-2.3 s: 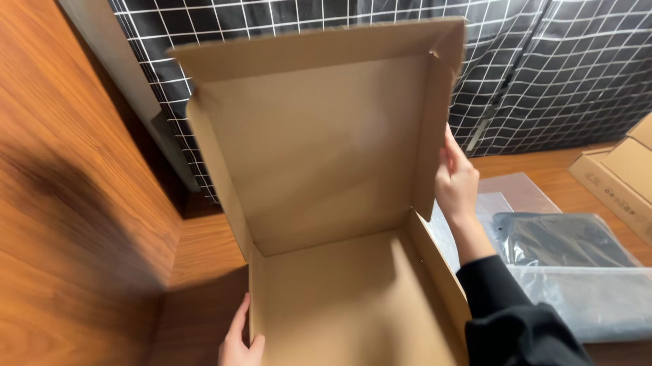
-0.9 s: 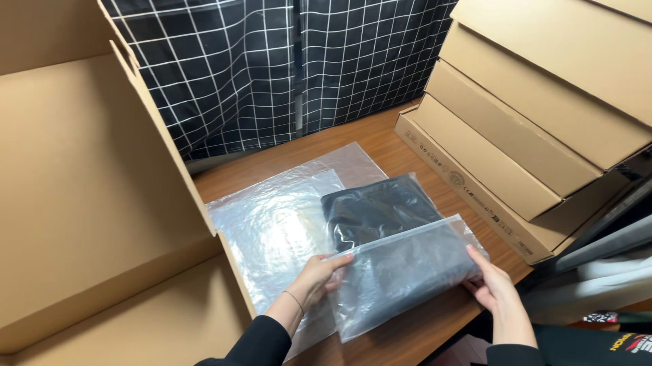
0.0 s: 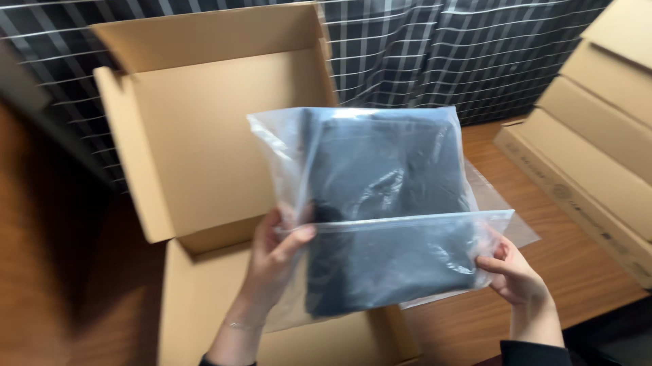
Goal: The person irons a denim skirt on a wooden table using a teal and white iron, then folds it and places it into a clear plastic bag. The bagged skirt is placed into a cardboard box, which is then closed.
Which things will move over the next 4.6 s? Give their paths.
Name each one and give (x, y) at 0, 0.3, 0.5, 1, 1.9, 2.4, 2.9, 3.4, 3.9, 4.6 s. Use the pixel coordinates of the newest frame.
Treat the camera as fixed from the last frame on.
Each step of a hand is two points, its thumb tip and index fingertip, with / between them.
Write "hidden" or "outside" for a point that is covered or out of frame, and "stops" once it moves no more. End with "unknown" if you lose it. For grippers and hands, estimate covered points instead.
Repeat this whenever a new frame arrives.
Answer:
brown cardboard box with hinged lid: (229, 239) (229, 239) (229, 239) (229, 239) (282, 250) (288, 305) (288, 322) (292, 309) (291, 313) (294, 318)
dark clothing in clear plastic bags: (382, 211) (243, 285) (222, 306) (219, 308) (219, 308) hidden hidden hidden hidden hidden
left hand: (308, 230)/(285, 232) (198, 302)/(178, 313) (207, 309)/(184, 322) (198, 273)/(182, 258) (128, 306)/(130, 298) outside outside outside outside outside
right hand: (477, 263)/(467, 226) (390, 295)/(383, 260) (364, 311)/(349, 278) (360, 195)/(370, 172) (386, 229)/(385, 229) (454, 283)/(426, 289) (418, 347)/(418, 344) (418, 344)/(415, 334) (418, 348)/(413, 339) (455, 340)/(418, 333)

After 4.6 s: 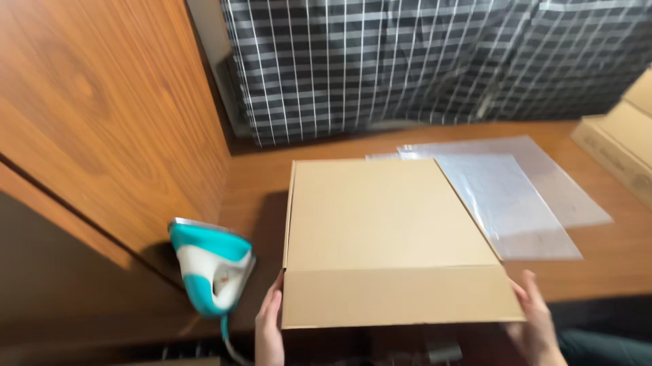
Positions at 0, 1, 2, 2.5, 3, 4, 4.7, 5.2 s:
brown cardboard box with hinged lid: (385, 232) (399, 125) (409, 122) (394, 224) (387, 252) outside outside outside
left hand: (275, 291)/(281, 271) (276, 146)/(262, 125) (275, 148)/(263, 115) (257, 267)/(265, 244) (290, 308)/(289, 286) outside outside outside
right hand: (523, 268)/(485, 267) (524, 86)/(498, 93) (531, 127)/(512, 94) (538, 241)/(510, 214) (490, 296)/(475, 289) outside/(309, 363) (206, 339)/(208, 342) (202, 358)/(195, 337)

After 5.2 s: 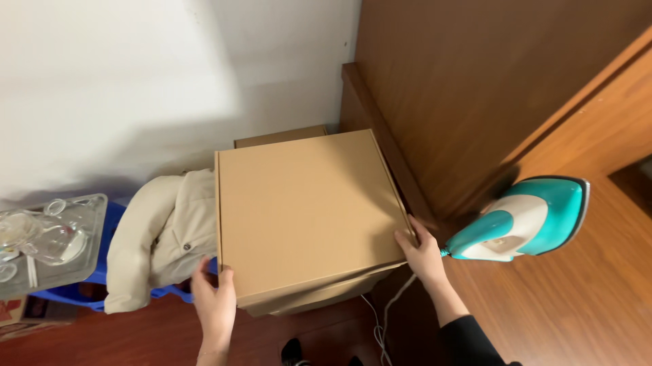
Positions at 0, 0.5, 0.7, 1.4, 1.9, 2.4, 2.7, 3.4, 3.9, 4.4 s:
brown cardboard box with hinged lid: (308, 213) (293, 204) (293, 204) (293, 204) hidden hidden hidden hidden hidden hidden
left hand: (223, 271)/(211, 259) (326, 214)/(335, 214) (338, 231)/(349, 230) outside unknown
right hand: (395, 234)/(402, 220) (491, 269)/(480, 255) outside/(528, 361) outside unknown

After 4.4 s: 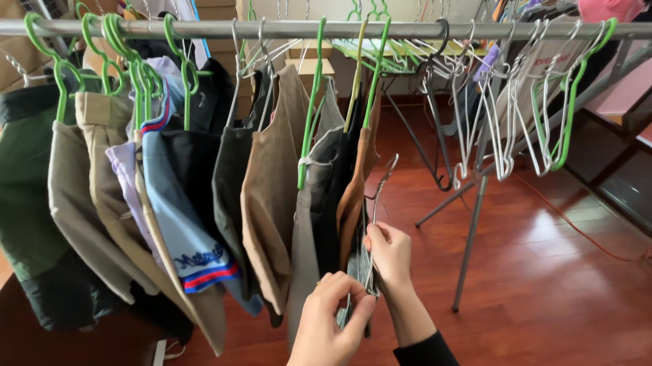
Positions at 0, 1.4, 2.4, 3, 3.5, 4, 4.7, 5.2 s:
silver metal hanger: (370, 239) outside (400, 106) (380, 116) hidden hidden hidden hidden
frayed denim shorts: (359, 290) (328, 313) (309, 250) (247, 274) outside outside outside outside
left hand: (365, 299)/(354, 312) (322, 275)/(331, 279) (299, 185)/(299, 177) (247, 204)/(238, 197) outside outside outside outside
right hand: (369, 233)/(372, 249) (471, 360)/(450, 334) (390, 95)/(391, 114) (382, 113)/(385, 111) (258, 350)/(234, 322) (170, 332)/(155, 335) outside outside

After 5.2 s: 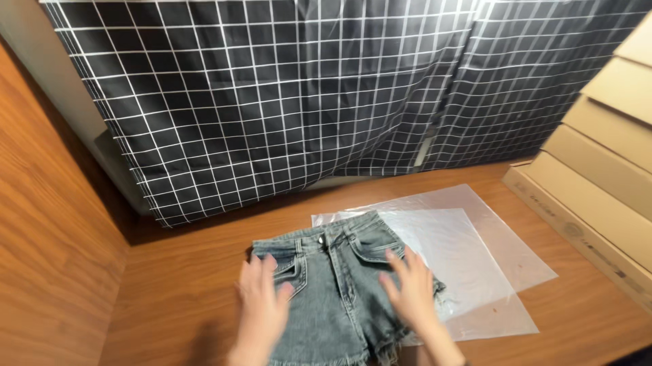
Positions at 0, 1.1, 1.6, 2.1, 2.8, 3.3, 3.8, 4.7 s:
frayed denim shorts: (341, 293) (333, 282) stops
teal and white iron: outside outside outside (369, 298) (370, 250) (402, 244) (392, 251) (367, 311)
left hand: (287, 290)/(268, 261) outside outside (366, 279)/(371, 286) (321, 279)/(312, 257) (366, 248)/(361, 237) (403, 240)/(403, 243) (319, 302)/(313, 278)
right hand: (379, 280)/(385, 256) outside/(384, 339) outside (383, 320)/(374, 298) (370, 250)/(376, 237) (430, 238)/(417, 238) (434, 258)/(422, 265) (370, 313)/(360, 297)

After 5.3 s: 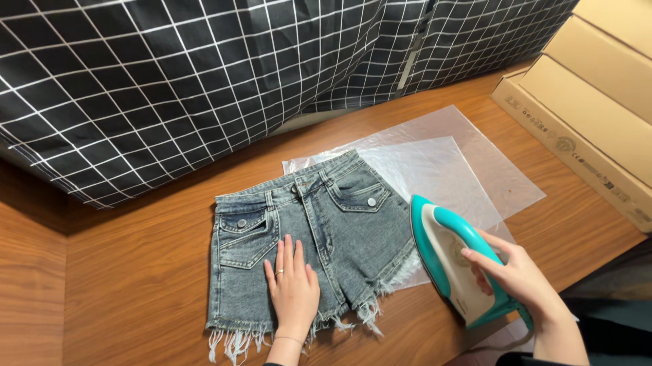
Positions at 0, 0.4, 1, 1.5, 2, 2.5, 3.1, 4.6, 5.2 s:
teal and white iron: (464, 262) (421, 235) (399, 265) (298, 268) (225, 269) (212, 276) (281, 258) (200, 329) (285, 309)
left hand: (304, 269)/(296, 243) (426, 224)/(418, 220) (418, 257)/(420, 263) (310, 250)/(306, 257) (228, 241)/(228, 252) (171, 269)/(183, 257) (270, 238)/(275, 237) (195, 331)/(218, 335) (235, 293)/(238, 287)
right hand: (461, 254)/(451, 234) (435, 212)/(418, 215) (411, 220)/(410, 225) (343, 237)/(347, 212) (332, 252)/(336, 228) (197, 275)/(206, 280) (322, 247)/(316, 240) (240, 320)/(239, 298) (272, 323)/(274, 304)

